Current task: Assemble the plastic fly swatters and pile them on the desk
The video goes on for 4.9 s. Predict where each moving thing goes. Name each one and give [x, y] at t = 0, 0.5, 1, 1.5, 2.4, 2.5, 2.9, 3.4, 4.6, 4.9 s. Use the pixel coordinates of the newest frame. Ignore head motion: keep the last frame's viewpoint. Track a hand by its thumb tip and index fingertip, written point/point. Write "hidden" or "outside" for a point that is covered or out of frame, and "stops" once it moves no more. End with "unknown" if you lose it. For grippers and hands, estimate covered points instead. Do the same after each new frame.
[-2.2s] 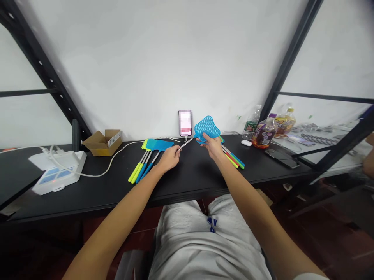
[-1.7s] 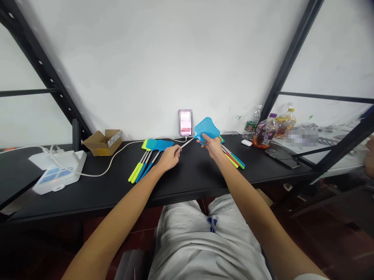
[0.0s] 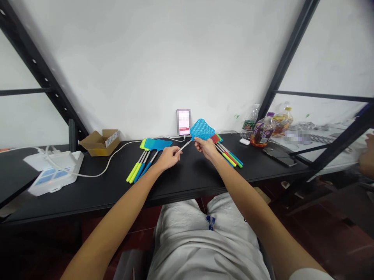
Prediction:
blue fly swatter: [202, 130] [188, 131] [168, 130] [159, 142] [158, 142] [155, 144] stops
blue fly swatter head with metal rod: hidden [204, 140] [204, 140] [201, 142] [211, 127] [212, 128] [216, 131] [222, 132] [178, 153] [173, 151]
left hand: [180, 153]/[182, 156] [182, 150]/[178, 155] [163, 145]/[158, 152] [156, 153]/[150, 152] [152, 153]/[147, 151] [153, 153]/[148, 151] [187, 156]/[184, 151] [181, 154]/[181, 157] [176, 143]/[172, 149] [171, 142]/[167, 146]
right hand: [194, 137]/[195, 141] [187, 145]/[186, 147] [209, 148]/[213, 143] [211, 149]/[213, 145] [206, 133]/[205, 139] unknown

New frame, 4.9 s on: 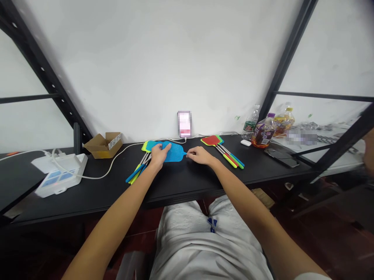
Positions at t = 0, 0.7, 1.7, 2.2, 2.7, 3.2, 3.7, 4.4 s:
blue fly swatter head with metal rod: [174, 153] [175, 153] [172, 151] [174, 151] [175, 151] [202, 118] [223, 125] [221, 126]
left hand: [172, 144]/[168, 148] [172, 144]/[166, 148] [165, 143]/[162, 148] [167, 144]/[165, 148] [170, 141]/[167, 146] [180, 152]/[180, 155] stops
right hand: [188, 155]/[187, 158] [188, 156]/[191, 160] [189, 154]/[189, 155] [189, 156]/[187, 156] [187, 155]/[186, 156] [202, 133]/[201, 136] [209, 129]/[204, 136] [206, 130]/[202, 137]

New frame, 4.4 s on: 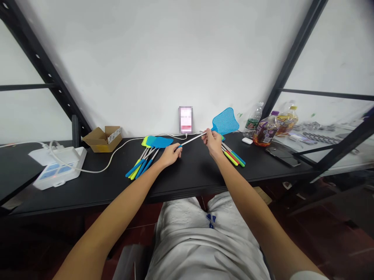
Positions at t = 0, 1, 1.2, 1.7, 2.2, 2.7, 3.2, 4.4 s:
blue fly swatter head with metal rod: [224, 122] [222, 123] [222, 124] [219, 123] [212, 126] [211, 126] [184, 104] [210, 131]
blue swatter handle: [178, 147] [181, 149] [181, 149] [181, 150] [180, 149] [180, 149] [166, 143] hidden
left hand: [182, 149]/[180, 154] [183, 151]/[181, 157] [183, 151]/[181, 156] [183, 151]/[181, 157] [183, 151]/[181, 156] [184, 150]/[181, 157] [170, 140]/[170, 147] [187, 148]/[177, 158]
right hand: [208, 126]/[204, 134] [205, 127]/[201, 137] [204, 128]/[201, 137] [201, 130]/[197, 139] [193, 134]/[190, 143] [192, 135]/[189, 143] [207, 141]/[208, 141] [195, 133]/[193, 141]

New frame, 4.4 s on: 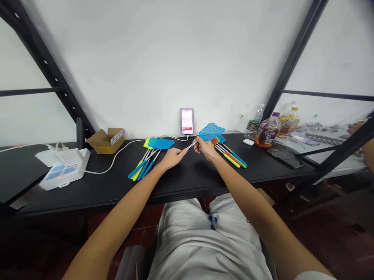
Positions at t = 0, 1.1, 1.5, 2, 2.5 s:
blue fly swatter head with metal rod: [210, 132] [179, 116] [162, 131] [158, 140] [157, 142]
red fly swatter head: [214, 141] [208, 139] [207, 140] [207, 132] [207, 124]
left hand: [188, 149]/[178, 160] [167, 140]/[164, 147] [156, 146]/[147, 150] [150, 152]/[142, 152] [152, 150]/[141, 151]
right hand: [196, 135]/[194, 142] [214, 143]/[215, 142] [217, 148]/[219, 145] [219, 143]/[218, 141] [218, 137]/[217, 135]

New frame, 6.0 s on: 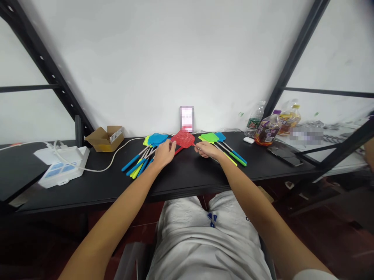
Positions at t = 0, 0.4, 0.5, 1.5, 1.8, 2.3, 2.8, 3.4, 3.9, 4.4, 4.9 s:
red fly swatter head: [183, 139] [182, 143] [182, 143] [179, 143] [178, 143] [179, 144] [178, 142] [182, 150] [186, 158] stops
red swatter handle: [178, 151] [167, 140] [167, 140] hidden hidden hidden hidden hidden [175, 144] stops
left hand: [176, 142]/[174, 146] [172, 140]/[168, 139] [172, 141]/[169, 139] [168, 141]/[167, 139] [167, 140]/[167, 139] [168, 142]/[169, 140] [167, 141]/[167, 139] [174, 145]/[173, 144] [178, 152]/[176, 154] [169, 150]/[169, 149] [170, 151]/[171, 150]
right hand: [196, 148]/[198, 151] [194, 151]/[199, 153] [194, 151]/[199, 154] [191, 148]/[200, 155] [190, 148]/[200, 156] [192, 151]/[192, 155] [191, 149]/[195, 154] [194, 138]/[204, 146] [215, 126]/[216, 138] [222, 123]/[217, 134] [223, 124]/[218, 134]

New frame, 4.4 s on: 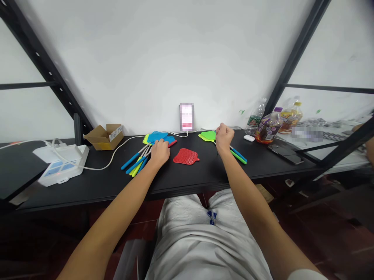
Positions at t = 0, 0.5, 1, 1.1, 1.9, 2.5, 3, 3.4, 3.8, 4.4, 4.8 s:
red swatter handle: [172, 144] [172, 144] [174, 145] [174, 146] [180, 146] [180, 146] [179, 146] [180, 146] [179, 146] [178, 148] [185, 143]
thin metal swatter rod: hidden hidden hidden hidden [203, 134] [200, 135] [197, 136] [195, 137] [194, 137] [192, 139] [205, 131]
left hand: [169, 148]/[168, 147] [169, 149]/[170, 148] [169, 149]/[171, 147] [169, 150]/[171, 147] [176, 150]/[178, 149] [176, 150]/[178, 149] [177, 150]/[177, 149] [177, 150]/[178, 149] [178, 149]/[178, 150] [182, 148]/[180, 149] [181, 150]/[177, 153]
right hand: [221, 121]/[216, 132] [222, 121]/[217, 132] [208, 125]/[209, 137] [204, 127]/[208, 138] [211, 122]/[206, 130] [207, 124]/[203, 131] [198, 130]/[196, 134] [195, 132]/[192, 138] [192, 134]/[191, 141] [190, 136]/[187, 142] [205, 126]/[199, 133]

